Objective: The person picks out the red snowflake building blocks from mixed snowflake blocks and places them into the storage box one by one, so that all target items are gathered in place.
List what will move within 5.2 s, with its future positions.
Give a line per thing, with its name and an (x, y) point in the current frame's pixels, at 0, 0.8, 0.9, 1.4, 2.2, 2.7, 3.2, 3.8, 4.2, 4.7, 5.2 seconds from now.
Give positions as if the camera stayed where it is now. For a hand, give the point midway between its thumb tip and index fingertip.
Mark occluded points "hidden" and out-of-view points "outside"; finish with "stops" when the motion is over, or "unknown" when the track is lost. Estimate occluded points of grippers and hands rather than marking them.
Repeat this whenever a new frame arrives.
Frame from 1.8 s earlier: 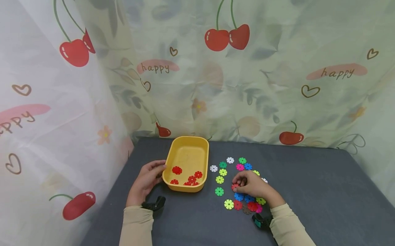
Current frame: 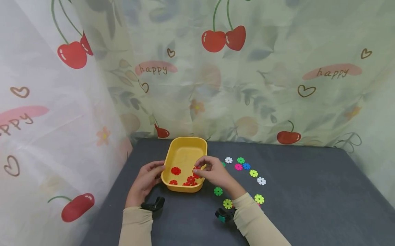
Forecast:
red snowflake block: (237, 205) (237, 205) (237, 205) (237, 205) (237, 205) (237, 204) (237, 202) (238, 181) (227, 172) (202, 168) hidden
right hand: (195, 167) (204, 166) (207, 166) (223, 171) (230, 195) (231, 201) (233, 201) (233, 182) (222, 172) (201, 167) (198, 164)

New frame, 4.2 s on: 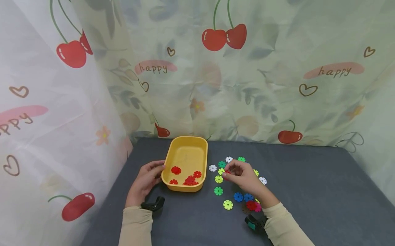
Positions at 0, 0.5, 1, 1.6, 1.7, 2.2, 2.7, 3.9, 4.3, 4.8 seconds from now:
red snowflake block: (227, 172) (203, 168) hidden hidden hidden hidden hidden hidden hidden hidden
red snowflake block: (251, 205) (251, 205) (251, 205) (251, 205) (251, 205) (251, 205) (252, 204) (256, 182) (246, 170) (214, 165)
right hand: (222, 171) (201, 167) (199, 164) (216, 173) (220, 176) (241, 191) (247, 202) (253, 178) (243, 167) (213, 161)

